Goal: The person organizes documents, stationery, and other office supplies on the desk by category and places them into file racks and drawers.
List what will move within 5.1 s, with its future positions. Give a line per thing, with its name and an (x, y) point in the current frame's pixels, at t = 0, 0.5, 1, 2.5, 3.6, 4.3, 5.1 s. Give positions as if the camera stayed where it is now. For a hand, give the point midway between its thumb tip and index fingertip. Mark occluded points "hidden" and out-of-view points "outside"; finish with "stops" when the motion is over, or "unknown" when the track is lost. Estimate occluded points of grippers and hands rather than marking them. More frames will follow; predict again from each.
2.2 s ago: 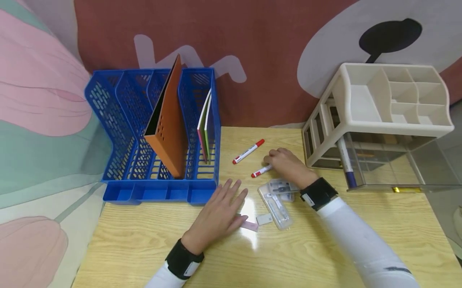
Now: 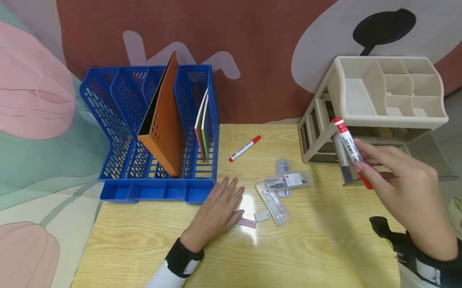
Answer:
red-capped white marker: (353, 152) (377, 150) (373, 146) (349, 148) (353, 154) stops
right hand: (360, 154) (387, 152) (378, 147) (351, 141) (268, 160) (254, 149) (241, 148)

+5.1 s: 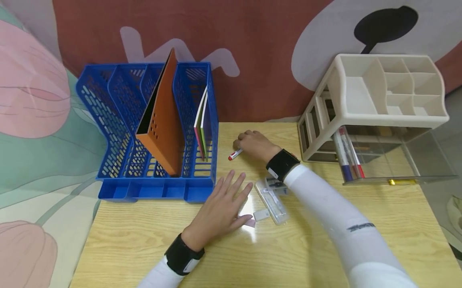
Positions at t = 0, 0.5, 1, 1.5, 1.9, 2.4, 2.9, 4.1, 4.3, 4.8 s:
red-capped white marker: (242, 149) (242, 151) (247, 149) (255, 149) (267, 147) (294, 149) (352, 141) (377, 145) (375, 143) (367, 150)
left hand: (253, 202) (252, 199) (249, 197) (248, 196) (249, 198) (248, 197) (249, 197) (244, 198) stops
right hand: (241, 147) (240, 150) (247, 150) (253, 148) (265, 145) (292, 148) (353, 138) (379, 146) (377, 144) (366, 141)

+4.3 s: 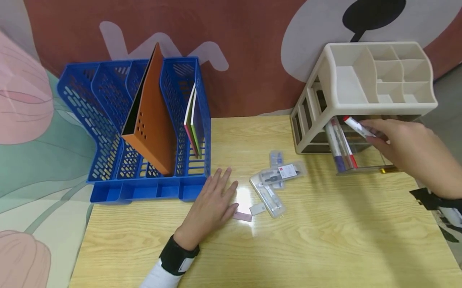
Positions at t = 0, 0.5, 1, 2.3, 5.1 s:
red-capped white marker: (366, 134) (359, 141) (353, 142) (355, 142) hidden
clear drawer with gold handle: (387, 146) (387, 146) (387, 146) (387, 146) (369, 122)
left hand: (239, 194) (237, 195) (236, 197) (241, 204) (229, 209)
right hand: (368, 134) (358, 132) (355, 131) (430, 169) (383, 123)

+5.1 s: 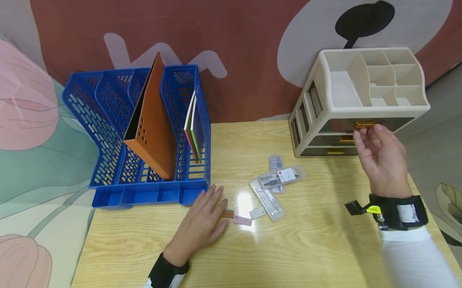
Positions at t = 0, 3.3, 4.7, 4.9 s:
left hand: (229, 212) (236, 213) (232, 212) (239, 205)
right hand: (378, 126) (379, 185) (331, 198) (317, 199)

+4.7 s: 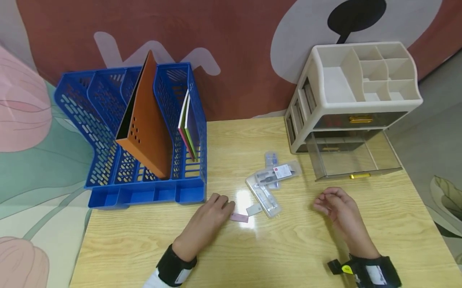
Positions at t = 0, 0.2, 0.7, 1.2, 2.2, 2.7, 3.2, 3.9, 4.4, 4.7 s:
orange-brown eraser: hidden hidden hidden (263, 186) (313, 175) (336, 153) (332, 150) (327, 154) stops
left hand: (228, 209) (235, 203) (254, 195) (267, 187) (256, 193) (243, 194) (237, 199) (234, 207) (237, 210) (236, 211)
right hand: (326, 194) (312, 195) (286, 195) (271, 186) (319, 172) (341, 152) (333, 153) (327, 155) (321, 160) (295, 174)

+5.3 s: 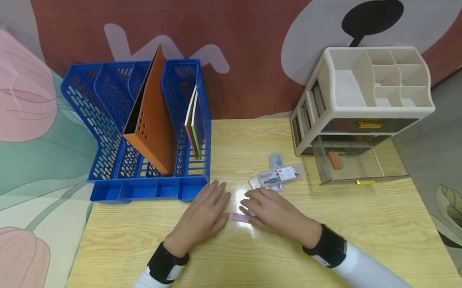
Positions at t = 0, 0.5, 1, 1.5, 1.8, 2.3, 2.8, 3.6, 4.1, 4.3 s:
pink eraser: (240, 218) hidden hidden hidden hidden (300, 171) (371, 150) (357, 154) (351, 154) (353, 158)
left hand: (230, 205) (225, 203) (225, 203) (224, 202) (230, 202) (243, 199) (247, 199) (244, 203) unknown
right hand: (246, 211) (239, 221) (237, 218) (244, 206) (258, 197) (305, 175) (366, 148) (354, 155) (349, 153) (351, 151)

